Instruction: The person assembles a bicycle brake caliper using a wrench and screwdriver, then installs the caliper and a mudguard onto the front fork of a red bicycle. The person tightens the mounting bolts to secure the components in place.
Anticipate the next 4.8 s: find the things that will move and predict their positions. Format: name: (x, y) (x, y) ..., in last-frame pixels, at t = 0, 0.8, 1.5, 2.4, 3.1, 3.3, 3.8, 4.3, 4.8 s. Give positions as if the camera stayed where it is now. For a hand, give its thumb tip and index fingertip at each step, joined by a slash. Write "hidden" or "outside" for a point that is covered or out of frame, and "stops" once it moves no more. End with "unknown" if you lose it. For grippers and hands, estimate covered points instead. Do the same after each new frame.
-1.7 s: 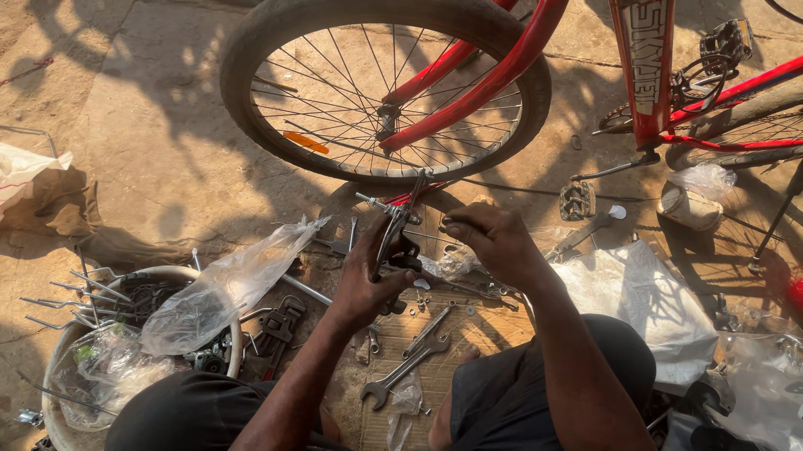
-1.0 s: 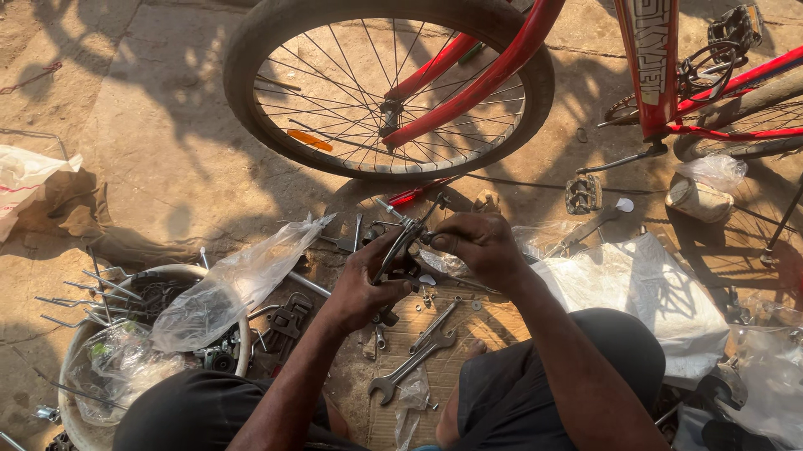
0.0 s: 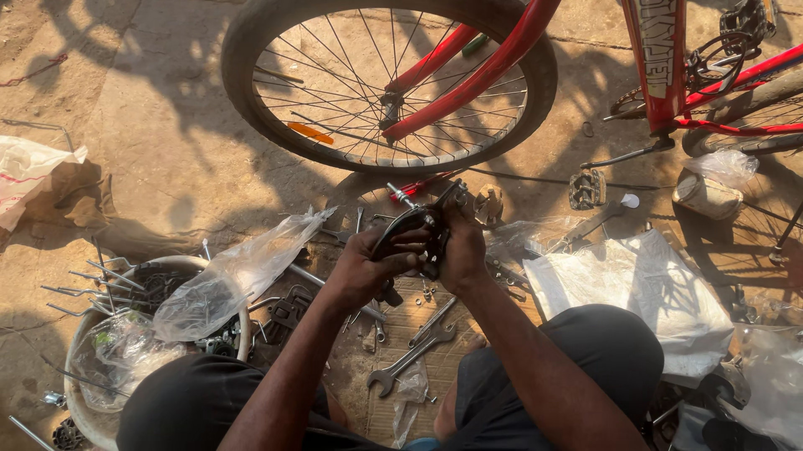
black metal brake caliper: (414, 228) (400, 219) (396, 217) (385, 229) (410, 245) (419, 228) (380, 238) (386, 230) (398, 233)
left hand: (417, 260)/(421, 228) (354, 232)/(372, 238) (359, 220)/(368, 225) (422, 277)/(378, 192) (429, 292)/(396, 197) (378, 228)/(376, 215) (371, 217)/(393, 229) (390, 228)/(396, 233) (407, 260)/(406, 251)
right hand: (453, 198)/(435, 203) (492, 209)/(439, 213) (478, 211)/(430, 216) (421, 225)/(406, 223) (429, 208)/(421, 209) (434, 211)/(429, 212) (411, 222)/(402, 237) (400, 256)/(399, 257) (403, 270)/(405, 276)

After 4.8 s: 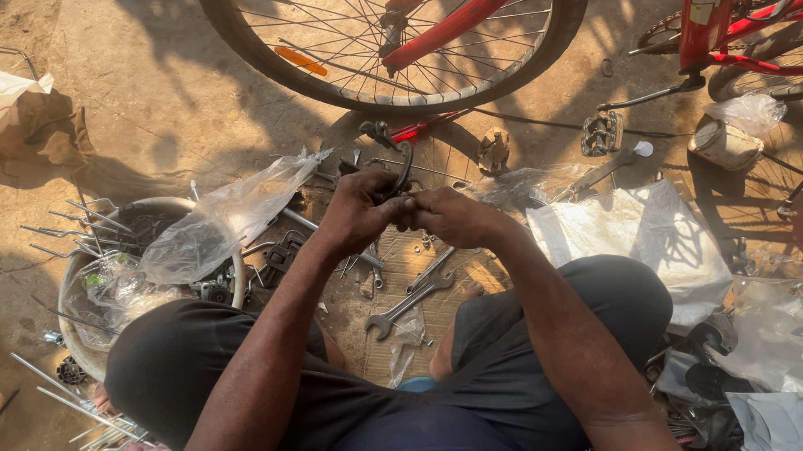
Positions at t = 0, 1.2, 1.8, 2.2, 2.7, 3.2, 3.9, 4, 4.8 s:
black metal brake caliper: (398, 173) (407, 169) (415, 150) (416, 145) (413, 147) (408, 154) (410, 147) (411, 149) (401, 154)
left hand: (408, 202)/(407, 193) (420, 191)/(415, 195) (433, 155)/(431, 162) (433, 158)/(431, 168) (430, 166)/(423, 177) (425, 160)/(423, 174) (428, 168)/(424, 176) (429, 171)/(422, 181) (418, 161)/(420, 172)
right hand: (402, 214)/(404, 220) (406, 221)/(403, 213) (442, 175)/(453, 181) (438, 188)/(429, 183) (427, 197)/(436, 181) (425, 183)/(443, 180) (412, 206)/(416, 189) (421, 201)/(415, 194) (436, 190)/(436, 180)

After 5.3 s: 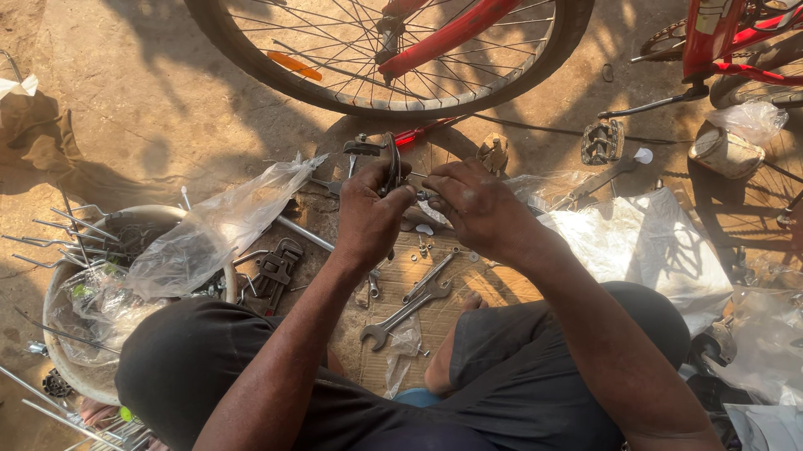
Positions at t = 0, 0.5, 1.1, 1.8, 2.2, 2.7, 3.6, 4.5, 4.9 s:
left hand: (409, 189)/(404, 171) (415, 181)/(413, 182) (425, 194)/(421, 178) (411, 195)/(409, 182) (412, 198)/(414, 187) (411, 196)/(407, 180) (407, 192)/(405, 175) (398, 186)/(396, 170) (399, 187)/(397, 169)
right hand: (428, 206)/(426, 189) (430, 198)/(441, 193) (437, 210)/(436, 197) (416, 215)/(439, 198) (413, 213)/(415, 173) (416, 212)/(413, 183) (439, 175)/(436, 177) (426, 190)/(419, 186) (428, 190)/(427, 187)

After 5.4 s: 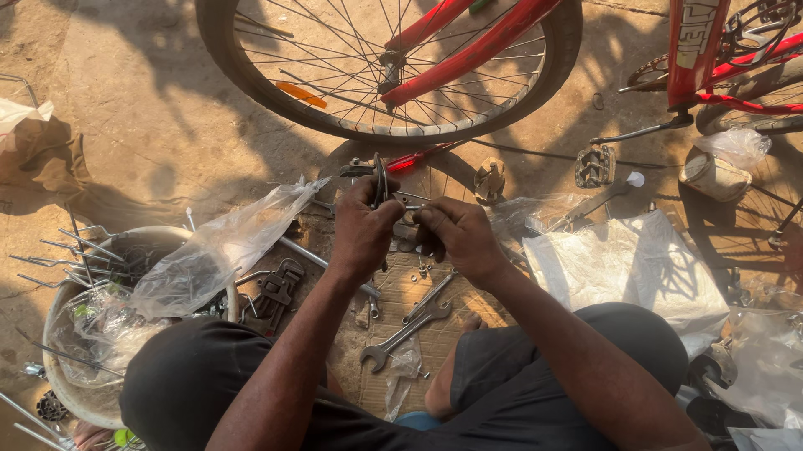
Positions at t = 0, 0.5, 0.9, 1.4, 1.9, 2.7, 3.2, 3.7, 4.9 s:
left hand: (399, 206)/(395, 189) (398, 204)/(397, 185) (399, 204)/(397, 185) (400, 205)/(398, 184) (398, 206)/(397, 188) (398, 204)/(394, 185) (395, 200)/(391, 182) (396, 203)/(393, 186) (392, 174)/(395, 184)
right hand: (424, 215)/(414, 223) (430, 214)/(430, 199) (431, 209)/(434, 206) (429, 200)/(422, 201) (426, 214)/(431, 209) (434, 203)/(433, 201) (433, 196)/(425, 201) (440, 202)/(431, 194) (446, 207)/(437, 203)

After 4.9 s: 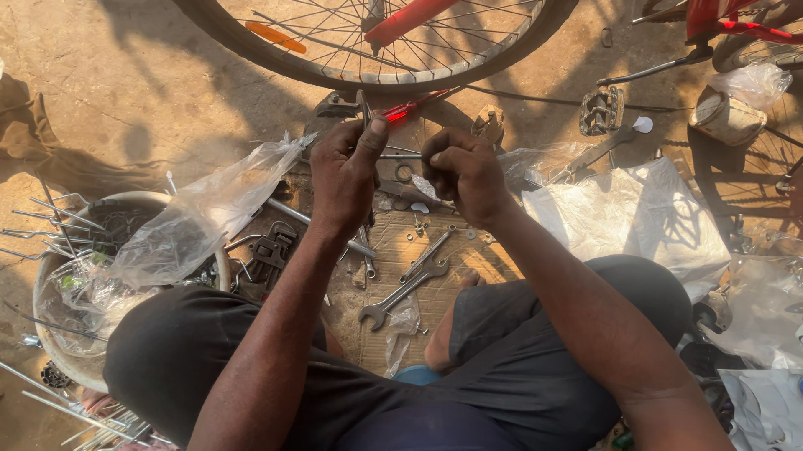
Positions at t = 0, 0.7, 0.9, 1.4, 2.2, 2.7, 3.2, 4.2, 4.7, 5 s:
black metal brake caliper: (366, 138) (324, 150) (334, 151) (355, 159) (374, 152) (378, 158) (376, 159) stops
small silver nut: hidden hidden hidden (412, 129) (408, 161) (409, 166) stops
left hand: (379, 124)/(384, 137) (342, 130)/(338, 136) (359, 139)/(355, 149) (383, 147)/(380, 163) (391, 163)/(397, 159) (395, 167)/(396, 176) (393, 167)/(393, 177) (391, 170)/(390, 181) stops
right hand: (441, 160)/(430, 157) (412, 217)/(410, 215) (422, 224)/(427, 214) (414, 143)/(412, 125) (426, 150)/(419, 154) (425, 161)/(417, 151) (429, 162)/(421, 156) (434, 143)/(414, 155) (408, 178)/(400, 162) (417, 177)/(408, 163)

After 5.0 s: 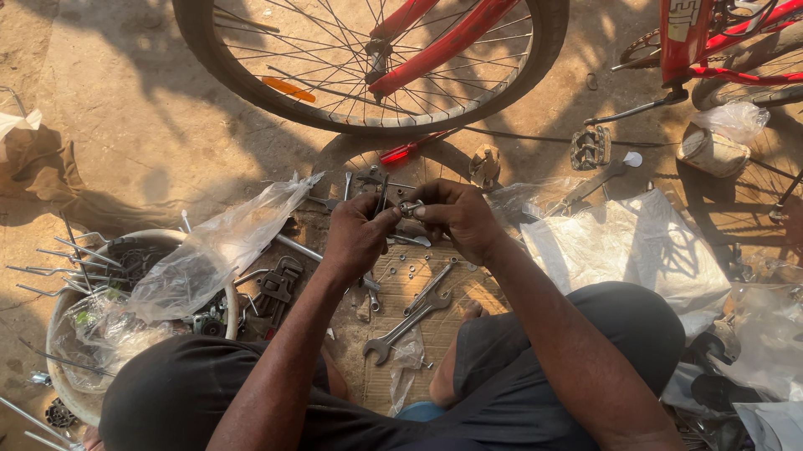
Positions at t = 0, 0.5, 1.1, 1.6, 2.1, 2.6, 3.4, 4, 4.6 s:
black metal brake caliper: (380, 203) (358, 223) (371, 222) (418, 222) (703, 263) outside (764, 310) (681, 213) (467, 255)
black plastic mudguard: (715, 393) (715, 393) (715, 393) (715, 393) (715, 393) (715, 393) outside outside (530, 277)
left hand: (398, 211)/(396, 221) (367, 244)/(360, 250) (376, 183)/(385, 203) (436, 187)/(439, 202) (717, 238)/(717, 223) outside outside/(786, 290) (716, 255)/(706, 214) (509, 271)/(495, 252)
right hand: (419, 213)/(410, 201) (415, 221)/(416, 210) (413, 229)/(411, 210) (441, 227)/(440, 202) (731, 284)/(719, 237) (707, 340)/(703, 337) outside outside (656, 89)/(596, 113)

